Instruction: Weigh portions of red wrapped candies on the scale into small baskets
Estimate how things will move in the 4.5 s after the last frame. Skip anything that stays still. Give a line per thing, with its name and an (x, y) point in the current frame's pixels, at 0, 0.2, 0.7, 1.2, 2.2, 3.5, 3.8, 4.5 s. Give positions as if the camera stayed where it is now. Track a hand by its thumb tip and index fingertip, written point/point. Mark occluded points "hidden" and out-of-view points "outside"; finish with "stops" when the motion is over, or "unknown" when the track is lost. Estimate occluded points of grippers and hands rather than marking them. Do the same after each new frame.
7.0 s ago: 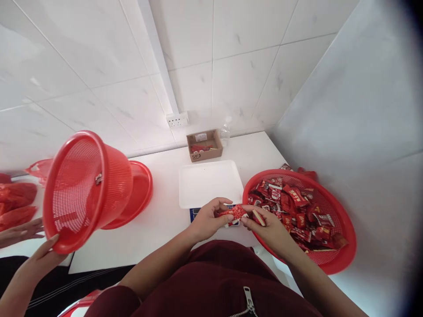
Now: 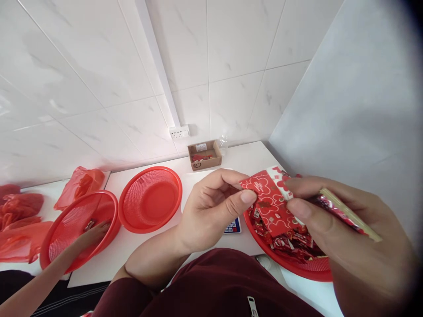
red and white patterned candy packet: (271, 201) (275, 204) (280, 209) (288, 227) (282, 219) (286, 198) (297, 194) (294, 193)
red candy packet with gold edges: (345, 214) (351, 215) (365, 219) (361, 218) (348, 215) hidden hidden (373, 215)
left hand: (256, 194)/(252, 189) (256, 197)/(251, 186) (255, 204)/(262, 180) (272, 224)/(277, 206) (270, 218)/(274, 213) (291, 220)/(289, 170) (270, 187)/(268, 176) (274, 183)/(259, 164)
right hand: (284, 199)/(280, 208) (285, 199)/(284, 210) (292, 200)/(290, 212) (287, 202)/(298, 230) (284, 202)/(292, 223) unknown

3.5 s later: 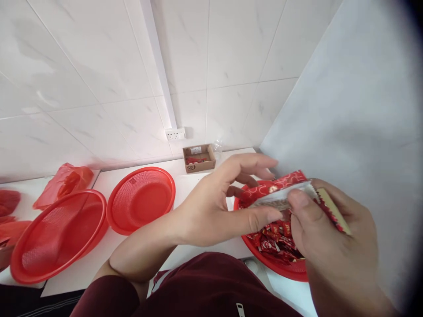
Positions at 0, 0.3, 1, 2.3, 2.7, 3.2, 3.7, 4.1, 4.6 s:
red and white patterned candy packet: (276, 194) (285, 189) stops
red candy packet with gold edges: hidden hidden (346, 210) (357, 217) (360, 221) (364, 224) (374, 233) (370, 232) (365, 220)
left hand: (280, 213)/(279, 169) (263, 184)/(261, 174) (266, 179)/(253, 163) (259, 178)/(247, 163) (260, 177)/(247, 163) (257, 177)/(245, 163) (256, 175)/(244, 162) (258, 177)/(245, 163) (262, 178)/(252, 162)

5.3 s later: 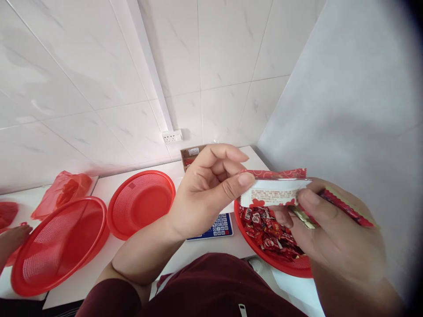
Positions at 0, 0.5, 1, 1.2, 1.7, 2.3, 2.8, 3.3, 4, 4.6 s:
red and white patterned candy packet: (274, 188) (276, 186) (274, 189) (274, 189) (274, 191) (272, 192) (277, 191) (278, 191) (267, 190) (218, 208)
red candy packet with gold edges: (346, 206) (349, 208) (361, 213) (364, 213) (368, 221) (366, 220) (365, 217) (361, 216) (318, 221) (252, 221)
left hand: (255, 176)/(244, 161) (255, 176)/(242, 162) (256, 175)/(243, 162) (256, 175)/(243, 161) (254, 175)/(241, 162) (253, 175)/(240, 162) (254, 177)/(250, 163) (256, 179)/(263, 174) (247, 179)/(259, 180) (218, 207)/(217, 202)
right hand: (293, 188)/(297, 210) (284, 191)/(297, 210) (296, 192)/(303, 213) (302, 192)/(305, 212) (303, 198)/(305, 216) (303, 198)/(305, 215) (295, 194)/(302, 213) (290, 193)/(299, 211) (275, 200)/(281, 212) (240, 216)/(235, 213)

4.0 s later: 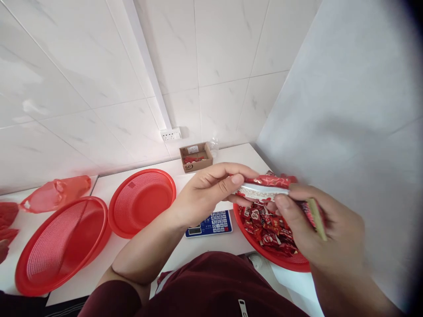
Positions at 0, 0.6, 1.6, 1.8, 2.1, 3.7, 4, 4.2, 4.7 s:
red and white patterned candy packet: (266, 187) (218, 205) (214, 232) (216, 231) (218, 228) (204, 185) stops
red candy packet with gold edges: (315, 217) (251, 218) (226, 232) (228, 233) (229, 231) hidden hidden hidden (239, 195)
left hand: (244, 177)/(256, 177) (217, 205)/(216, 200) (214, 234)/(208, 231) (216, 230)/(212, 231) (217, 226)/(213, 228) unknown
right hand: (273, 198)/(278, 209) (239, 213)/(234, 210) (212, 232)/(213, 235) (215, 231)/(215, 233) (218, 232)/(215, 224) unknown

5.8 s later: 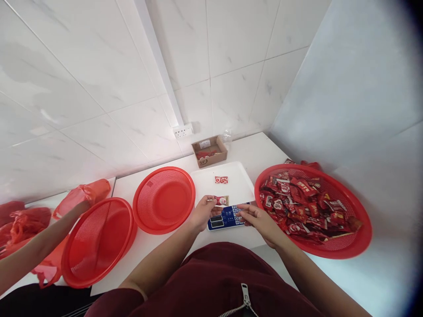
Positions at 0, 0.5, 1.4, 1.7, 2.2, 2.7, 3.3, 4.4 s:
red candy packet with gold edges: (221, 201) (211, 190) stops
handful of red wrapped candies: hidden hidden hidden (310, 200) (313, 207) (250, 188) (225, 193) (227, 190)
left hand: (219, 196)/(217, 197) (223, 216)/(220, 214) (222, 216)/(218, 214) (224, 215)/(221, 215) (222, 216)/(219, 215) (219, 219)/(217, 218) (207, 222)/(206, 221) (224, 216)/(221, 215)
right hand: (240, 212)/(236, 207) (270, 214)/(275, 201) (300, 202)/(300, 195) (290, 213)/(300, 198) (304, 206)/(306, 201) (246, 192)/(245, 185) (229, 192)/(226, 183) (291, 215)/(296, 203)

